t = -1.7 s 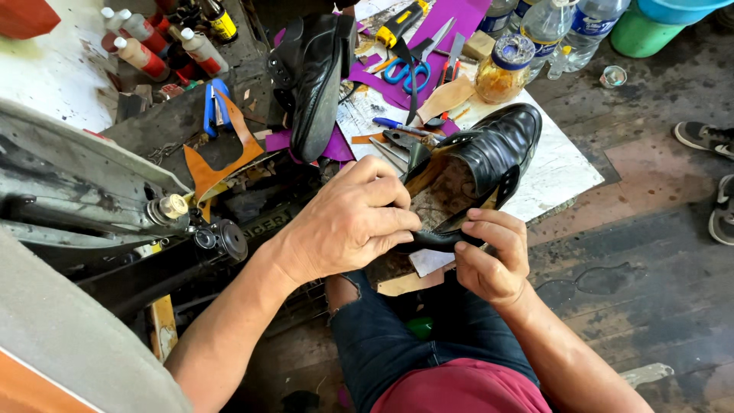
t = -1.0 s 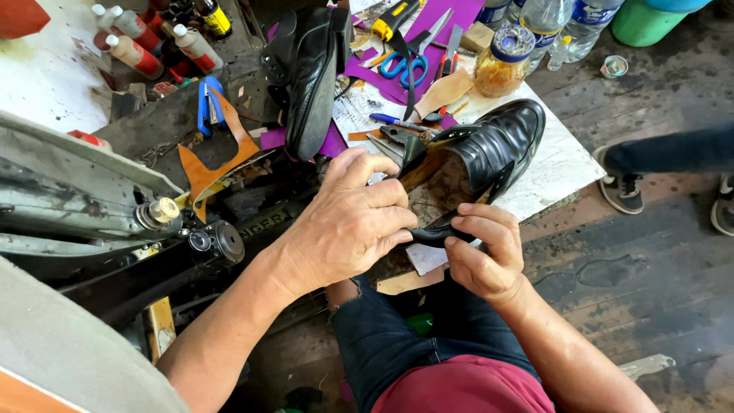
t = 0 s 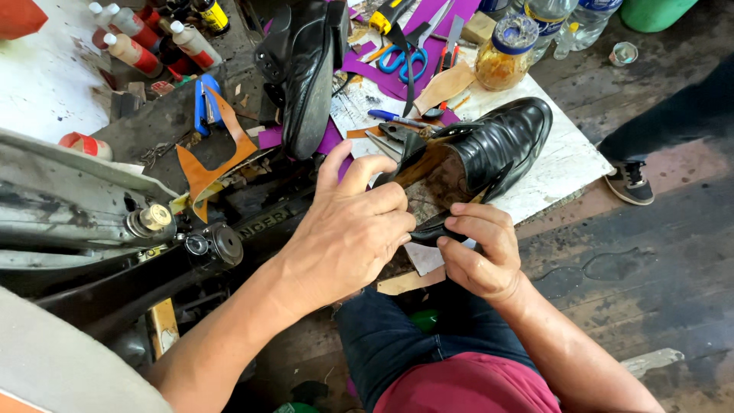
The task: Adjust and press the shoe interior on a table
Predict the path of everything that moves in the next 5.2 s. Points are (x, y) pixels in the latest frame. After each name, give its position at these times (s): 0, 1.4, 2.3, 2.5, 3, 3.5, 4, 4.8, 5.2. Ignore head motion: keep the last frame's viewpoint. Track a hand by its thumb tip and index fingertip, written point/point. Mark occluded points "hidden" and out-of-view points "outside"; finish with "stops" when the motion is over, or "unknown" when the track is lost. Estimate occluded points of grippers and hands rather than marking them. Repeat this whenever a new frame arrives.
left hand: (411, 226)/(400, 235) (420, 234)/(407, 233) (406, 216)/(395, 228) (410, 225)/(396, 226) (418, 232)/(409, 219) (416, 220)/(408, 224) (420, 216)/(414, 220) (430, 217)/(420, 209) (431, 215)/(419, 215)
right hand: (445, 238)/(442, 242) (439, 235)/(438, 241) (449, 228)/(449, 222) (447, 225)/(449, 220) (443, 224)/(447, 219) (437, 224)/(439, 220) (433, 222)/(436, 220) stops

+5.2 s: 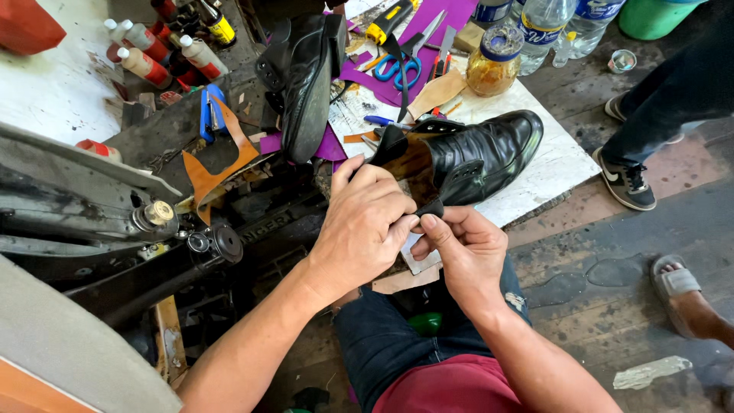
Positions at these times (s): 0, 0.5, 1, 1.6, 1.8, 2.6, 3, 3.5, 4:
left hand: (422, 216)/(411, 216) (421, 220)/(415, 211) (424, 214)/(415, 216) (422, 219)/(423, 209) (424, 220)/(424, 212) (420, 210)/(415, 204) (425, 208)/(414, 208) (419, 206)/(417, 202) (425, 188)/(419, 198)
right hand: (428, 221)/(428, 218) (429, 222)/(432, 225) (427, 218)/(426, 228) (431, 214)/(434, 232) (429, 214)/(431, 231) (425, 215)/(418, 230) (420, 218)/(416, 235) (419, 216)/(415, 233) (431, 216)/(422, 222)

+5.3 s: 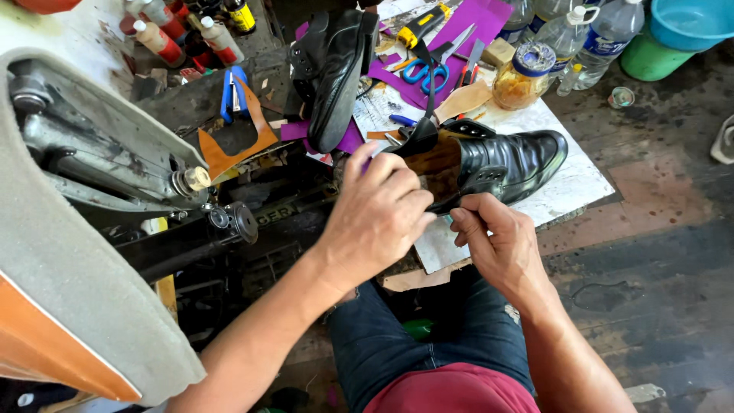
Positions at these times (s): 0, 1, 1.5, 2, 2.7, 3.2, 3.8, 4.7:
black leather shoe with brown lining: (473, 164) (474, 162) (470, 168) (472, 166) (472, 169) (476, 168) (475, 154) (458, 173)
left hand: (436, 209)/(429, 203) (455, 205)/(431, 202) (400, 218)/(403, 200) (419, 213)/(400, 217) (464, 259)/(415, 239) (471, 268)/(424, 230) (452, 220)/(431, 221) (370, 219)/(367, 160)
right hand: (451, 211)/(454, 224) (460, 208)/(470, 208) (461, 215)/(443, 187) (457, 218)/(462, 218) (450, 233)/(448, 224) (498, 214)/(476, 194) (477, 204)/(476, 203) (409, 233)/(408, 212)

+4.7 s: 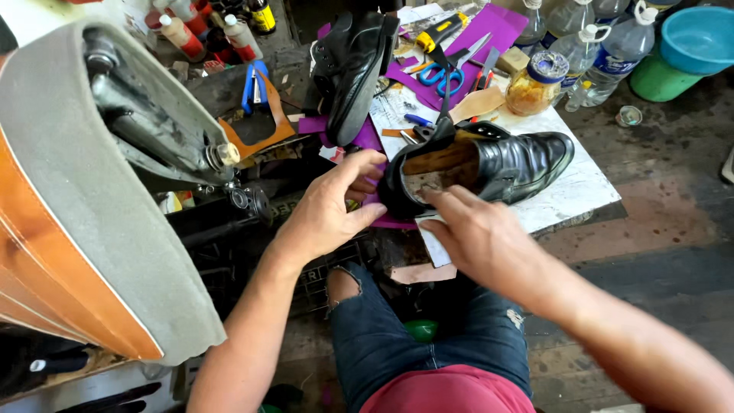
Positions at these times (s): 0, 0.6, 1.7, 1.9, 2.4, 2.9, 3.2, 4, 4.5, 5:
black leather shoe with brown lining: (473, 170) (496, 181) (524, 182) (531, 188) (600, 195) (589, 215) (526, 215) (453, 190) (464, 186) (455, 182)
light turquoise-handled scissors: (468, 220) (468, 220) (468, 220) (460, 201) (454, 210) (459, 94) (452, 100) stops
left hand: (385, 209)/(386, 153) (447, 261)/(441, 220) (457, 229)/(459, 205) (452, 219)/(460, 196) (432, 189)/(449, 195) (437, 101)/(442, 91) (484, 115)/(494, 95) (492, 241)/(496, 229) (494, 248)/(480, 252) (489, 238)/(485, 239)
right hand: (421, 225)/(422, 206) (494, 239)/(496, 228) (533, 238)/(526, 245) (574, 225)/(564, 238) (673, 246)/(643, 270) (672, 268)/(663, 278) (606, 247)/(594, 249) (505, 252)/(516, 219) stops

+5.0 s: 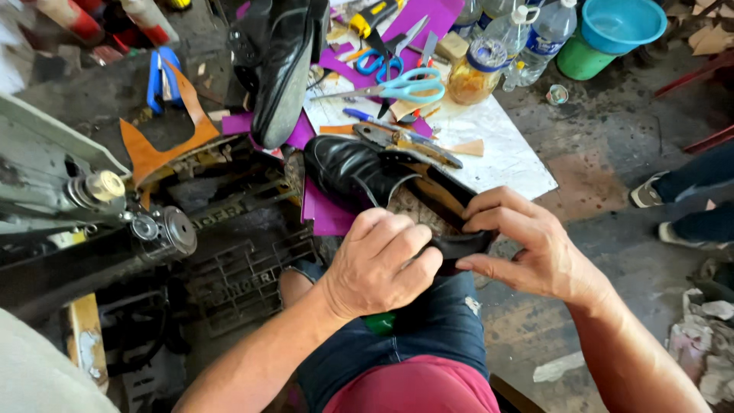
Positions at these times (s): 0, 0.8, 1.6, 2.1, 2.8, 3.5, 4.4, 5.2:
black leather shoe with brown lining: (399, 193) (393, 195) (392, 210) (399, 207) (399, 203) (407, 196) (411, 193) (404, 194)
left hand: (439, 257)/(435, 255) (425, 260)/(432, 231) (450, 258)/(449, 236) (465, 259)/(466, 234) (473, 230)/(472, 217) (482, 212)/(475, 213) (503, 207)/(473, 203) (498, 201)/(481, 203)
right hand: (460, 264)/(463, 232) (465, 269)/(455, 238) (488, 289)/(476, 253) (488, 255)/(488, 284) (486, 230)/(481, 231) (484, 221)/(479, 222) (476, 219)/(470, 223) (471, 221)/(467, 226)

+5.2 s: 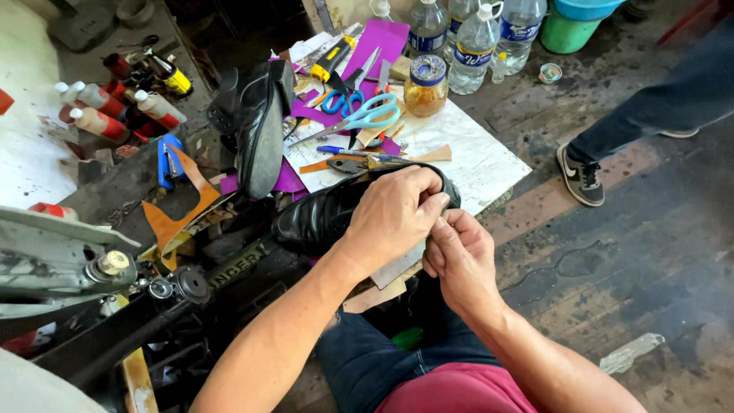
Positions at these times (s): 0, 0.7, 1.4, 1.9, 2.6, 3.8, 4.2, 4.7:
black leather shoe with brown lining: (365, 209) (365, 201) (359, 202) (358, 201) stops
left hand: (446, 196)/(434, 201) (445, 178)/(438, 191) (415, 207)/(413, 206) (416, 191)/(410, 203) (432, 191)/(417, 204) (366, 224)/(379, 214) (374, 222)/(380, 215) (380, 224)/(380, 216)
right hand: (435, 219)/(433, 224) (431, 214)/(430, 223) (429, 212)/(425, 219) (428, 211)/(421, 219) (426, 214)/(420, 219) (411, 232)/(406, 239) (413, 227)/(415, 239) (414, 226)/(413, 242)

